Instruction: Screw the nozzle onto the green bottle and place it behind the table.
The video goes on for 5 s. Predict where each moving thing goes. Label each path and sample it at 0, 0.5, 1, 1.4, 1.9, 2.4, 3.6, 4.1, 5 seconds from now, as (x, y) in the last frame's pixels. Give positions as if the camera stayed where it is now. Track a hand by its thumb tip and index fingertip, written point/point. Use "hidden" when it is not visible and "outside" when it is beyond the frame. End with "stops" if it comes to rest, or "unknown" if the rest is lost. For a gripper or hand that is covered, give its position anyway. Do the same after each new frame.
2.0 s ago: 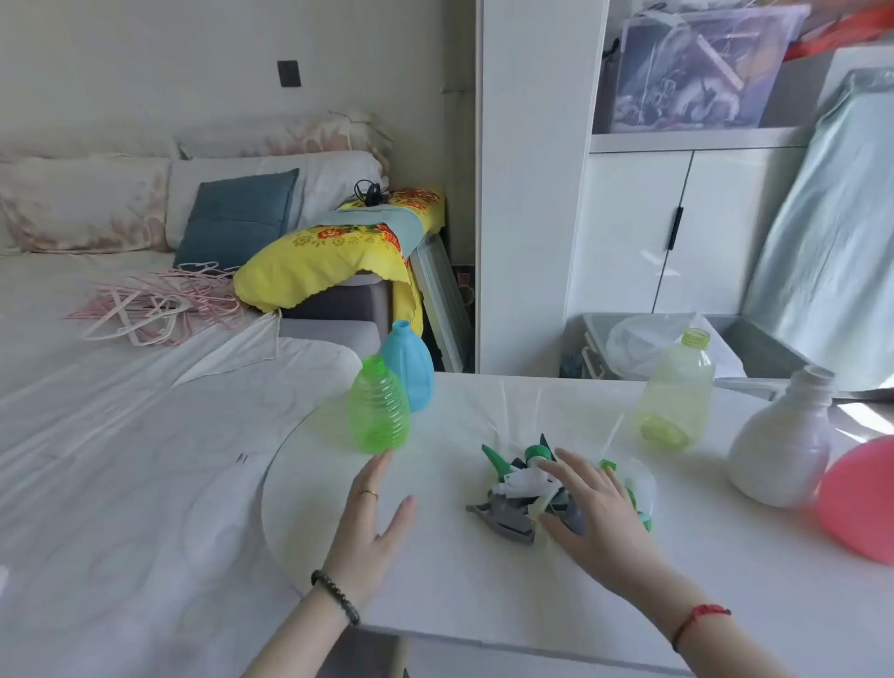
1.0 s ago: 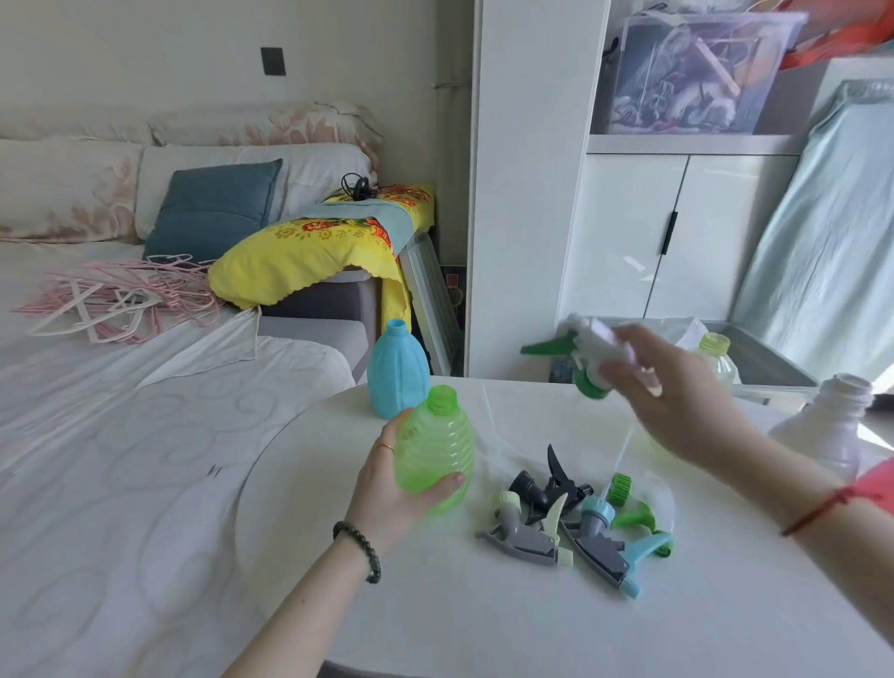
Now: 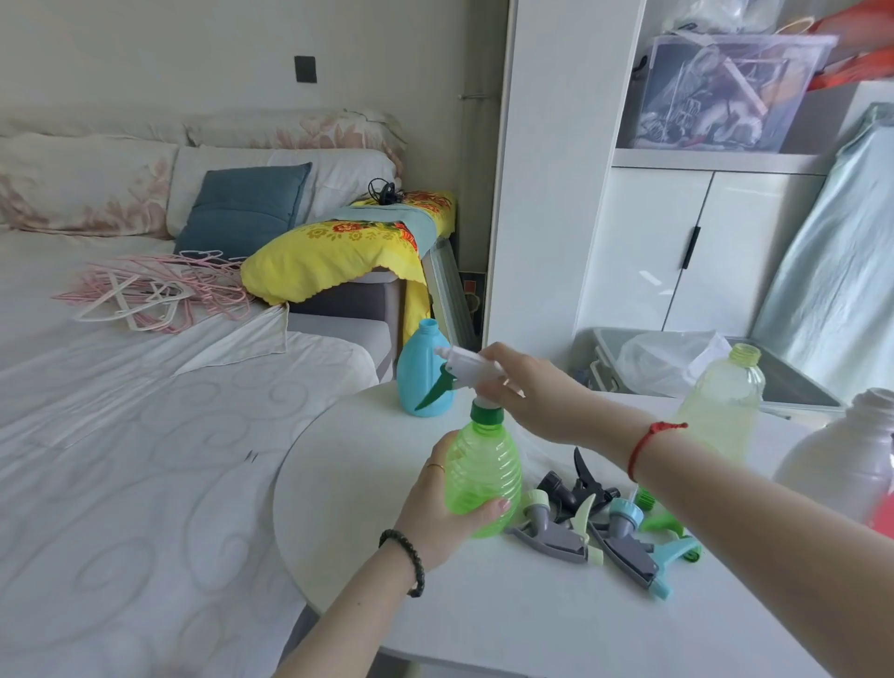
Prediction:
white nozzle with green trigger: (469, 372) (483, 378) (494, 380) (505, 382) stops
left hand: (506, 501)/(476, 436) (510, 498)/(482, 438) (515, 498)/(483, 439) (513, 501)/(485, 440) (513, 501)/(485, 440) (516, 498)/(486, 440) (495, 491)/(462, 448) (495, 491)/(460, 447) (486, 461)/(460, 430)
right hand: (475, 383)/(473, 365) (472, 430)/(492, 415) (480, 416)/(493, 416) (462, 417)/(491, 408) (469, 423)/(482, 403) (466, 423)/(487, 406) (481, 427)/(483, 410) (475, 424)/(474, 408) (467, 462)/(486, 421)

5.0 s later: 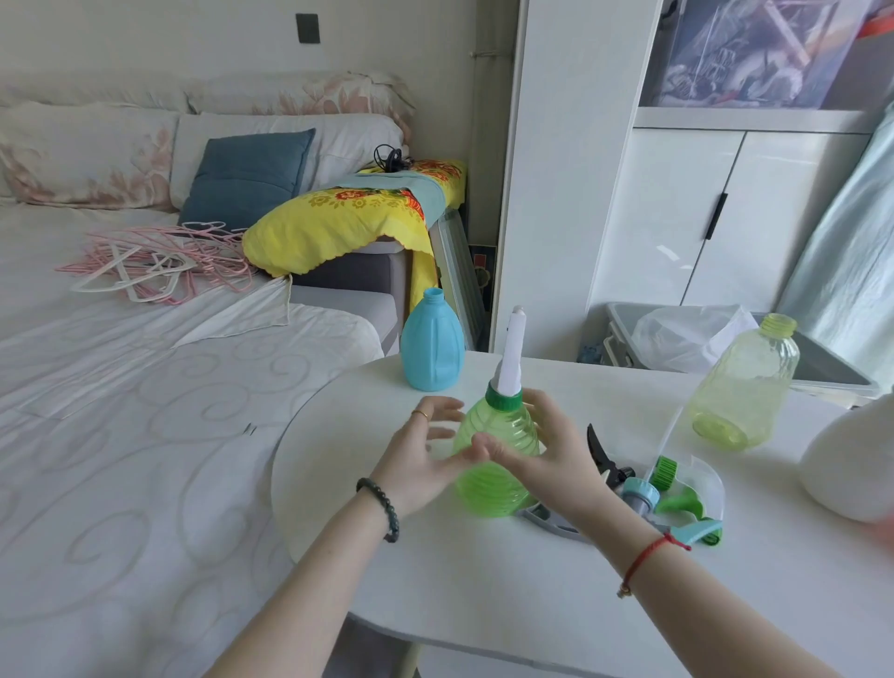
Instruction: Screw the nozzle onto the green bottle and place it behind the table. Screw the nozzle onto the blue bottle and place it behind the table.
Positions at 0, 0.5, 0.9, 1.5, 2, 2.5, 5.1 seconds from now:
green ribbed bottle: (493, 456) (518, 369) (463, 329) (439, 350) stops
blue bottle: (432, 343) (433, 340) (378, 330) (439, 410) (506, 461) (486, 449) (494, 447)
white nozzle with green trigger: (511, 356) (555, 284) (485, 256) (444, 275) stops
gray nozzle with blue trigger: (654, 514) (654, 514) (654, 514) (654, 514) (654, 514) (654, 457) hidden
left hand: (491, 438)/(464, 405) (458, 359)/(393, 311) (402, 348)/(351, 309) (458, 454)/(413, 375) (528, 507)/(473, 413) (508, 485)/(459, 406) (518, 483)/(479, 404)
right hand: (471, 438)/(491, 396) (519, 345)/(524, 327) (453, 300)/(472, 287) (477, 341)/(499, 284) (654, 579)/(595, 489) (667, 458)/(625, 451) unknown

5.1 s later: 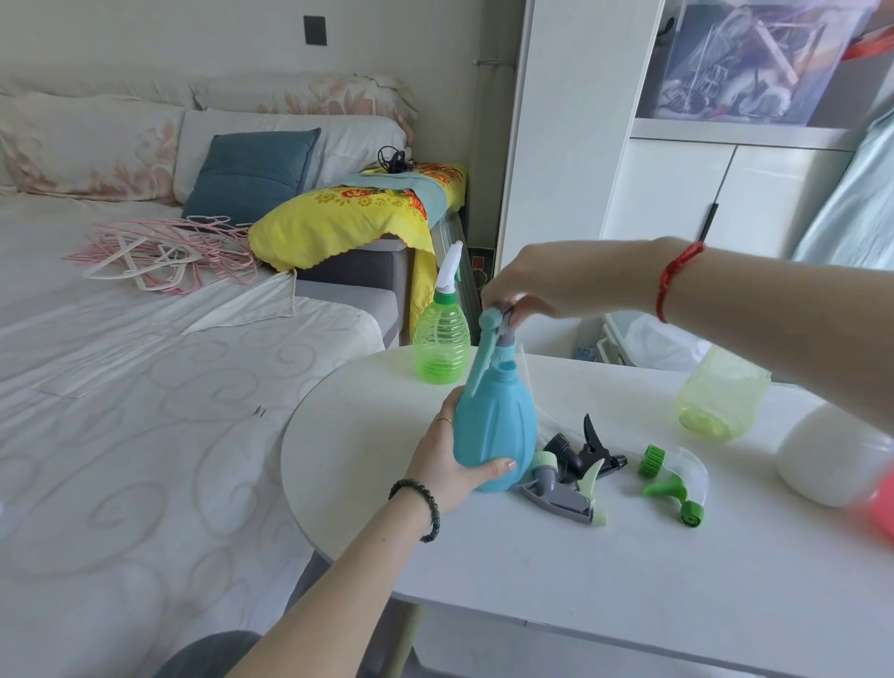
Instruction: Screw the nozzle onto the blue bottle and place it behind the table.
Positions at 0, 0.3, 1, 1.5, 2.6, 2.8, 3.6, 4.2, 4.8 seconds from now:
blue bottle: (494, 426) (495, 427) (496, 425) (494, 427) (497, 427) (496, 427) (490, 427) (422, 382) (424, 380)
gray nozzle with blue trigger: hidden (494, 338) (508, 330) (510, 344) (507, 336) (508, 335) (510, 332) (430, 295) (428, 293)
left hand: (516, 462)/(481, 387) (516, 461)/(476, 388) (516, 460)/(482, 386) (514, 464)/(481, 387) (516, 461)/(478, 385) (516, 461)/(475, 385) (516, 472)/(462, 385) (432, 407)/(401, 352) (495, 408)/(461, 321)

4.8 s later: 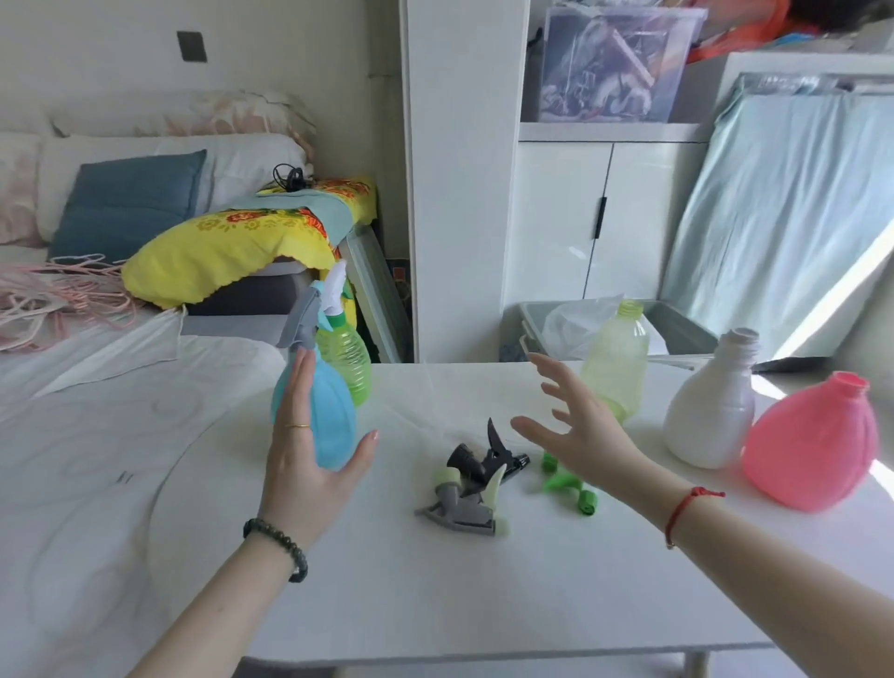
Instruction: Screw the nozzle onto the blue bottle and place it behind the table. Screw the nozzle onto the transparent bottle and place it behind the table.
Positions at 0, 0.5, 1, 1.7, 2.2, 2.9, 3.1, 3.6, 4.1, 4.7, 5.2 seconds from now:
transparent yellowish bottle: (616, 363) (616, 363) (587, 331) (377, 462) (417, 454) (433, 446) stops
gray nozzle with pale yellow trigger: (464, 510) (464, 510) (464, 510) (469, 497) (539, 328) (538, 72) (535, 73) (465, 261) (460, 330) (455, 331) (450, 334)
left hand: (376, 434)/(314, 350) (610, 366)/(565, 333) (612, 322)/(578, 284) (395, 446)/(364, 403) (439, 441)/(410, 396) (454, 436)/(428, 388) (456, 434)/(431, 388) (460, 432)/(434, 385) (459, 435)/(432, 391) (455, 364)/(453, 305) (454, 354)/(455, 313)
right hand: (509, 419)/(525, 353) (603, 370)/(651, 327) (570, 339)/(601, 284) (483, 503)/(457, 468) (540, 313)/(534, 318) (517, 37)/(523, 67) (519, 32)/(527, 66) (450, 251)/(452, 250) (443, 333)/(453, 338) (440, 334)/(457, 345) (465, 370)/(434, 360)

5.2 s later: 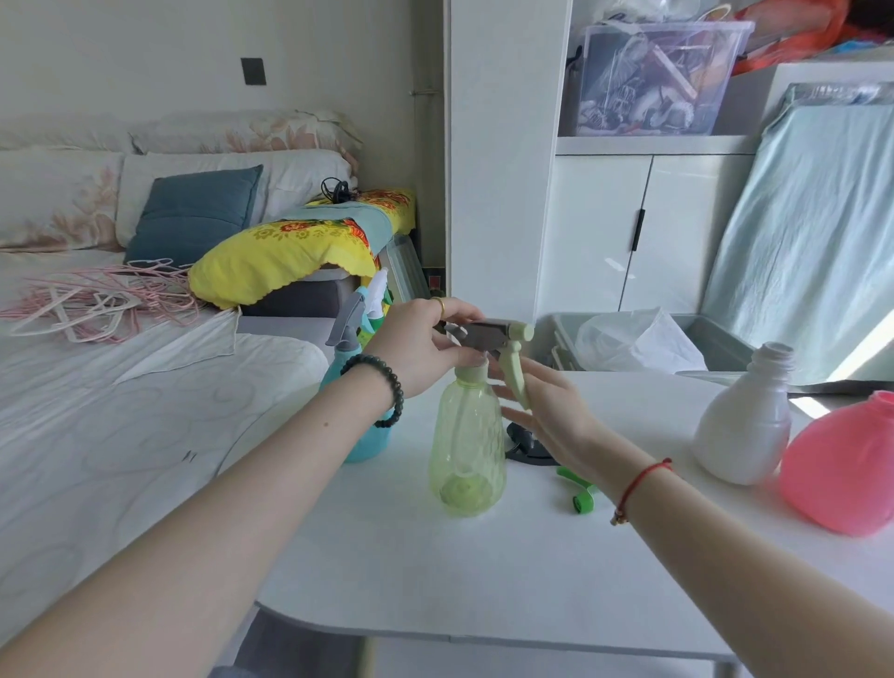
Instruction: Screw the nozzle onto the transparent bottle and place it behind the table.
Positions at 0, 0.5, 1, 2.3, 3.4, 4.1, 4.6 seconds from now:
transparent yellowish bottle: (468, 445) (464, 446) (461, 452) (463, 454) (399, 477) (317, 463) (320, 471)
gray nozzle with pale yellow trigger: (485, 338) (476, 343) (472, 344) (467, 344) (392, 362) (308, 349) (304, 350)
left hand: (487, 357)/(490, 319) (481, 361)/(485, 322) (476, 364)/(490, 329) (478, 347)/(498, 326) (388, 463)/(369, 436) (307, 454)/(287, 403) (576, 405)/(555, 337)
right hand: (497, 372)/(469, 362) (460, 371)/(457, 362) (446, 373)/(465, 364) (454, 372)/(467, 368) (377, 531)/(428, 427) (304, 533)/(359, 431) (597, 454)/(643, 371)

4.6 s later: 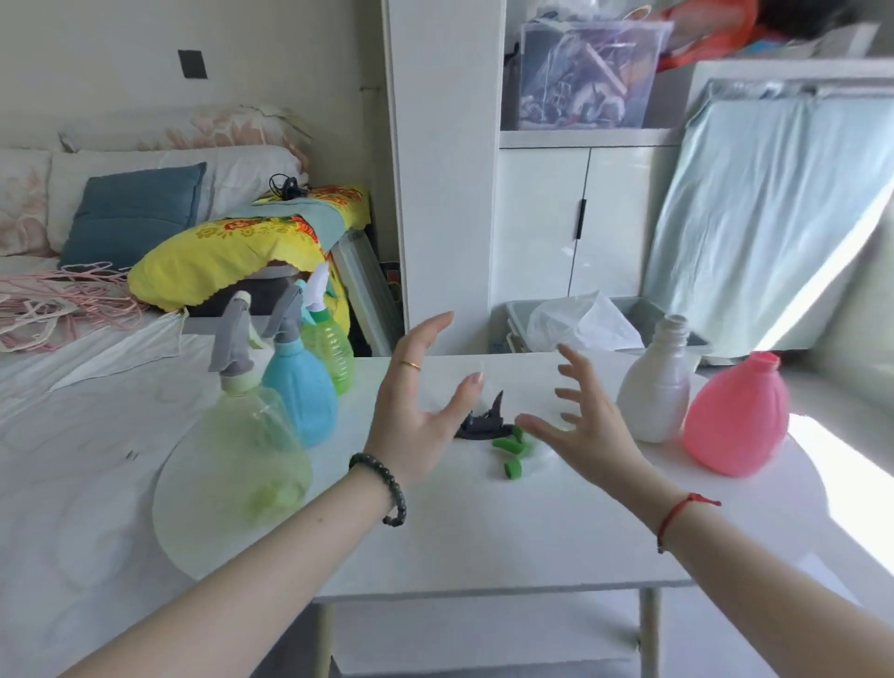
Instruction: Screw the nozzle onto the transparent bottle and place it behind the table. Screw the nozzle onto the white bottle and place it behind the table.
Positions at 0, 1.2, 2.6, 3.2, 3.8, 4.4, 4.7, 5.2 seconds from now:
white bottle: (657, 387) (435, 413) (415, 434) stops
clear nozzle with green trigger: (524, 452) (524, 452) (419, 206) (393, 327) (397, 324) (391, 331) (394, 331) (404, 341)
left hand: (479, 375)/(459, 315) (466, 447)/(426, 383) (434, 479)/(399, 412) (435, 474)/(398, 410) stops
right hand: (512, 421)/(552, 345) (489, 369)/(482, 345) (410, 238)/(432, 258) (378, 373)/(396, 353) (390, 362)/(391, 346) (385, 372)/(397, 358) (386, 378)/(385, 369) (385, 381)/(402, 355)

